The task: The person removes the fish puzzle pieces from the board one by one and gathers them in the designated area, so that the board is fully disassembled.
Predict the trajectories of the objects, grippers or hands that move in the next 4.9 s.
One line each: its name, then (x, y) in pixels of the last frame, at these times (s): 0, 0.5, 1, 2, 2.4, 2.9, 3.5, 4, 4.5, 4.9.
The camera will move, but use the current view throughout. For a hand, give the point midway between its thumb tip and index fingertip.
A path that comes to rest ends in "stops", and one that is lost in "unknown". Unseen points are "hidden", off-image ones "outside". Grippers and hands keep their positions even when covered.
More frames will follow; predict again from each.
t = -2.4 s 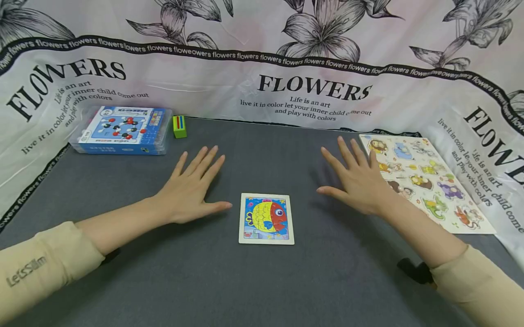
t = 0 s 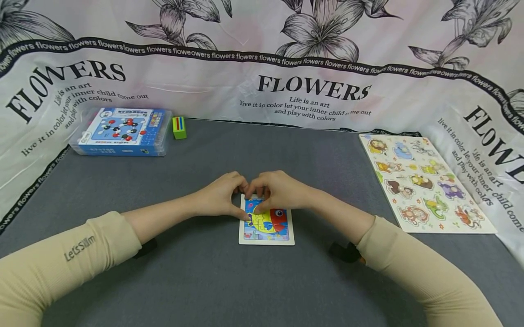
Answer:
blue corner puzzle piece: (253, 204) (253, 204) (253, 204) (253, 204) (253, 204) (254, 202) (264, 192) (296, 183) (305, 193) (307, 199)
right hand: (255, 207) (255, 208) (255, 207) (254, 206) (255, 205) (255, 203) (267, 187) (298, 179) (308, 188) (308, 194)

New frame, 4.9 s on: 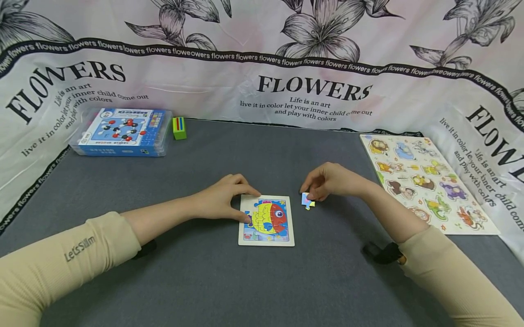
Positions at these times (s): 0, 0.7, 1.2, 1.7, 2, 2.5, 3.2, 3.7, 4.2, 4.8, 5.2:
right hand: (308, 195) (311, 197) (311, 196) (298, 189) (281, 195) (270, 206) (266, 208) stops

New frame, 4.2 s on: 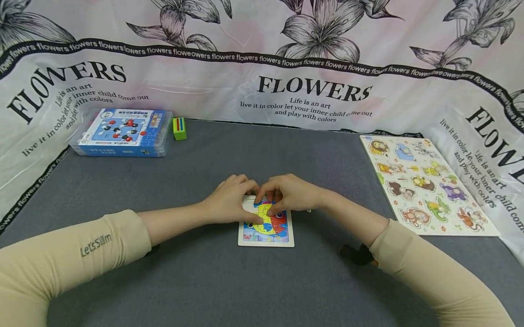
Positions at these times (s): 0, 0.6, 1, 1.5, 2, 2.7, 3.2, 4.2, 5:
yellow, blue and red edge puzzle piece: (265, 207) (265, 207) (265, 207) (264, 205) (265, 203) (290, 193) (315, 191) (328, 203) (325, 202)
right hand: (266, 210) (265, 210) (265, 209) (265, 205) (264, 201) (291, 188) (316, 186) (327, 197) (327, 197)

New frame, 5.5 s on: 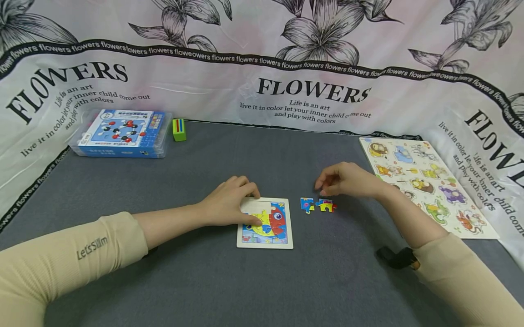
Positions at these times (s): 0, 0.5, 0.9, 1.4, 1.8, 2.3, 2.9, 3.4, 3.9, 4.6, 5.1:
corner puzzle piece with fish eye: (278, 211) (278, 211) (278, 211) (276, 210) (276, 209) (277, 210) (276, 208) (278, 206) (294, 198) (330, 196) (344, 204)
right hand: (321, 191) (298, 194) (280, 208) (277, 214) (276, 213) (277, 214) (277, 213) (280, 202) (297, 195) (330, 191) (343, 199)

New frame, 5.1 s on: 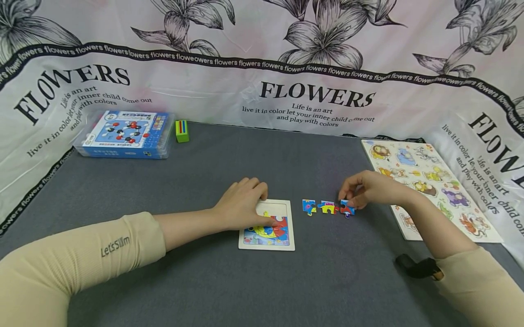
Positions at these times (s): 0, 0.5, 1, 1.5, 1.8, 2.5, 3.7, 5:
left hand: (274, 213) (274, 213) (274, 213) (268, 211) (260, 212) (260, 219) stops
right hand: (346, 202) (347, 203) (348, 203) (339, 193) (319, 192) (265, 211) (255, 222) (255, 222)

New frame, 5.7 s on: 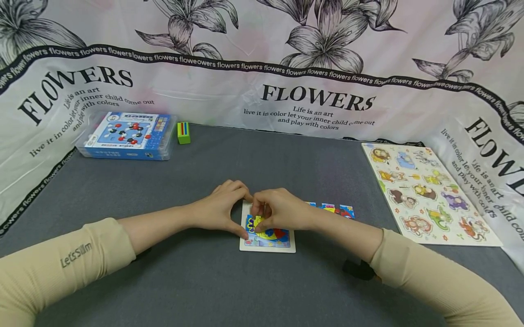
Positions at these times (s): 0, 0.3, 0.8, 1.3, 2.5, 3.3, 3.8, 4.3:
puzzle piece with fish tail: (252, 223) (252, 223) (258, 213) (291, 206) (311, 226) stops
right hand: (259, 224) (259, 220) (266, 209) (296, 203) (314, 220) (308, 215) (280, 220) (271, 225)

